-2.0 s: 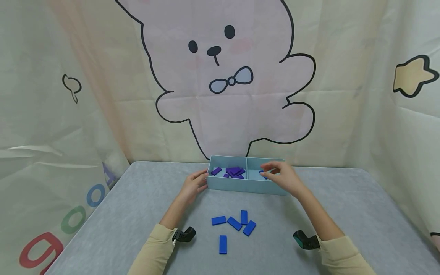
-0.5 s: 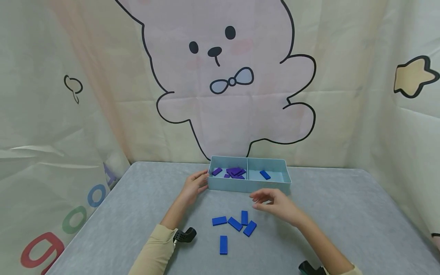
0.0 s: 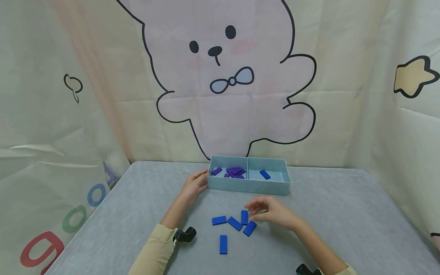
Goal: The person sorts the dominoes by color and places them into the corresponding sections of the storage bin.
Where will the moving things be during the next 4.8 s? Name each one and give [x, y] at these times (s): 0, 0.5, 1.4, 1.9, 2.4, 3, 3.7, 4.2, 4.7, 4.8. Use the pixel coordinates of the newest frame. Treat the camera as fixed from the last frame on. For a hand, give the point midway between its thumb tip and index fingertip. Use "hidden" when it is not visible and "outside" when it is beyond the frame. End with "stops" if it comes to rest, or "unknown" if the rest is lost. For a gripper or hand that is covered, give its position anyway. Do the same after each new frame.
blue domino: [250, 228] [250, 228] [251, 229] [251, 228] [253, 225] [256, 217] [259, 205] [259, 199] [259, 192] [260, 190]
right hand: [250, 215] [251, 222] [253, 232] [253, 231] [254, 227] [257, 220] [259, 209] [260, 202] [261, 195] [261, 193]

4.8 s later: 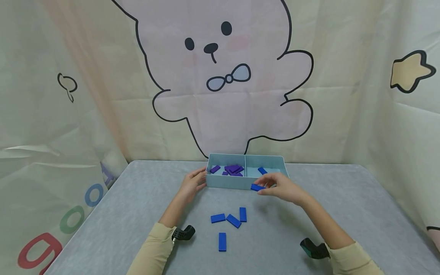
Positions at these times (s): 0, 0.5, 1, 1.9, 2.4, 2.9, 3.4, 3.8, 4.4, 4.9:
blue domino: [258, 188] [257, 181] [258, 173] [260, 161] [259, 155] [257, 152] [256, 151] [255, 150] [251, 172] [251, 172]
right hand: [259, 191] [259, 183] [260, 176] [263, 164] [264, 158] [261, 154] stops

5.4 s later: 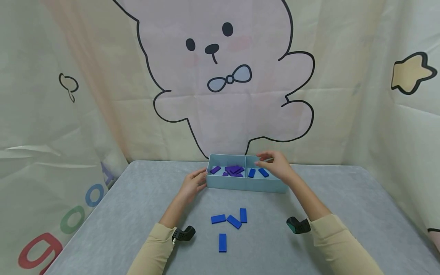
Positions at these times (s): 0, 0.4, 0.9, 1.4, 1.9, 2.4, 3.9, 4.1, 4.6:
right hand: [260, 160] [257, 167] [254, 179] [249, 192] [246, 203] [244, 211] [243, 217] [243, 216] [246, 212]

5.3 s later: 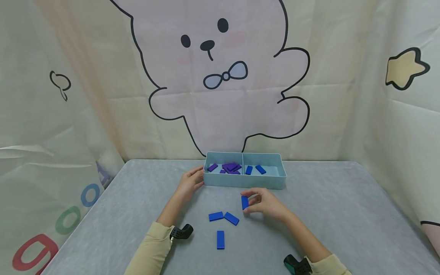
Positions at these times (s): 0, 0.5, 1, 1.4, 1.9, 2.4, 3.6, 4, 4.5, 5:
blue domino: [245, 202] [247, 199] [250, 195] [251, 192] [255, 185] [257, 177] [263, 163] [265, 160] [267, 156] [271, 153]
right hand: [245, 205] [247, 202] [250, 196] [251, 193] [255, 187] [257, 178] [264, 163] [267, 160] [268, 156] [273, 153]

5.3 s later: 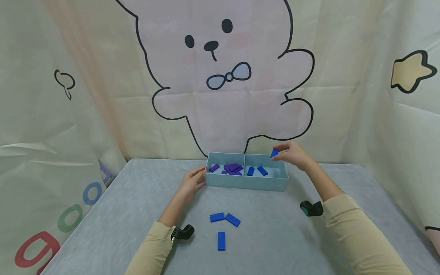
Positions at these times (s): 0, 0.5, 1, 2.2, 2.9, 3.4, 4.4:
blue domino: [274, 154] [279, 152] [277, 161] [273, 172] stops
right hand: [276, 154] [281, 152] [282, 151] [278, 160] [268, 170] [260, 179] [240, 200]

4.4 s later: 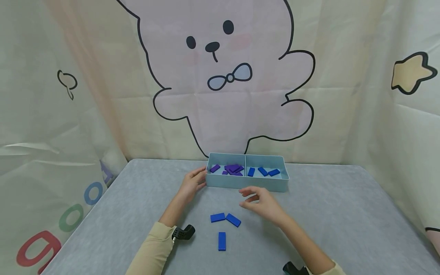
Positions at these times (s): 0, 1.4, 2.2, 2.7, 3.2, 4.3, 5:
blue domino: [234, 220] [233, 220] [234, 220] [234, 220] [235, 218] [242, 206] [251, 196]
right hand: [242, 200] [232, 221] [232, 222] [233, 223] [233, 222] [242, 208] [251, 198]

